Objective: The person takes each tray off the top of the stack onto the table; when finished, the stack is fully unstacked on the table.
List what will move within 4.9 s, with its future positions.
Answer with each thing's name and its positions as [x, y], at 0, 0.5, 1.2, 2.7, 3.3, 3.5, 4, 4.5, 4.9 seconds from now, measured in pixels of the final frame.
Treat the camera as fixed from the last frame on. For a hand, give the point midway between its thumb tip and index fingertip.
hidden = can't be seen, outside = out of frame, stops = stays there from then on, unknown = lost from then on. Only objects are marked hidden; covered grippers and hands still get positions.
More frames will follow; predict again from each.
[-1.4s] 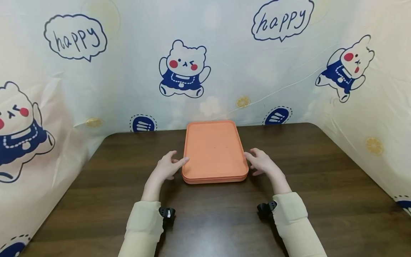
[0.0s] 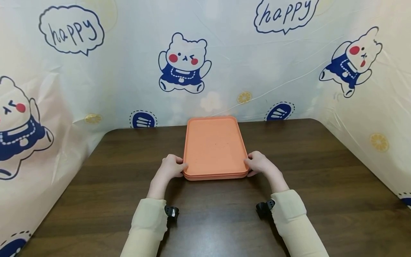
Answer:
left hand: [181, 164] [179, 164] [178, 164] [174, 165] [173, 164] [174, 164] [173, 163] [172, 162] [169, 162]

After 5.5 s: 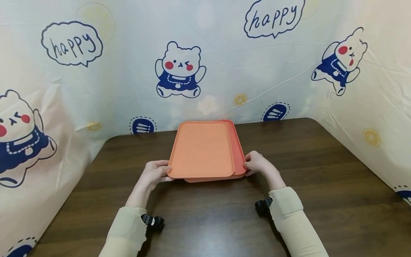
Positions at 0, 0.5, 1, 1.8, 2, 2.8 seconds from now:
orange plastic tray: [202, 148] [191, 147] [176, 147] [156, 149] [153, 151] [141, 157]
coral red plastic tray: [236, 150] [231, 149] [223, 150] [213, 149] stops
left hand: [165, 165] [153, 164] [138, 167] [118, 171] [114, 173] [101, 180]

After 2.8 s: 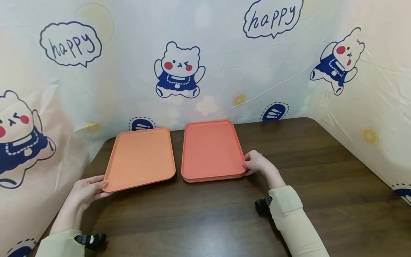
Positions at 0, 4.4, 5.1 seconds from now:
orange plastic tray: [141, 158] [131, 158] [131, 158]
left hand: [100, 181] [89, 174] [102, 164]

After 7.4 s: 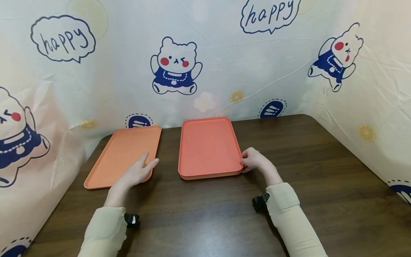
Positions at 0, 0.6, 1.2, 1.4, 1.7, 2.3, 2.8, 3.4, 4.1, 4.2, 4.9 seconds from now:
left hand: [147, 154] [156, 151] [163, 150] [166, 150] unknown

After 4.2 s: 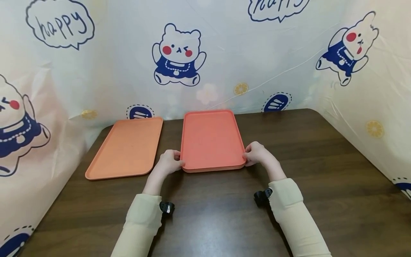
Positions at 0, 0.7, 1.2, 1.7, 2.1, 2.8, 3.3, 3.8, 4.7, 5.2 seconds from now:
coral red plastic tray: [211, 138] [210, 139] [206, 140] [199, 140] [193, 140] [186, 141] [183, 141] [182, 142] [183, 141] [185, 140]
orange plastic tray: [213, 171] [211, 171] [207, 172] [200, 172] [194, 172] [186, 172] stops
left hand: [178, 159] [175, 161] [171, 161] [162, 163] [156, 163] [148, 164] [145, 163] [142, 163] [143, 162] [146, 163]
right hand: [237, 157] [238, 160] [233, 160] [225, 160] [220, 160] [213, 160] [211, 160] [209, 160] [210, 158] [209, 156]

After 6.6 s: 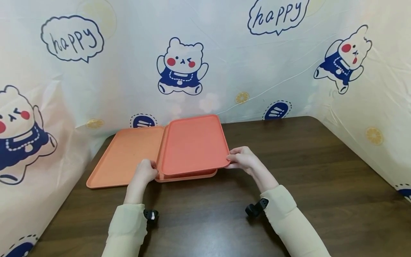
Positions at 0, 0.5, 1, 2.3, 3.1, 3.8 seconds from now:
coral red plastic tray: [195, 143] [206, 139] [214, 138] [233, 138] [243, 138] [246, 142]
orange plastic tray: [186, 178] [167, 152] [172, 153] [184, 151] stops
right hand: [220, 157] [231, 153] [239, 152] [258, 152] [268, 152] [272, 154]

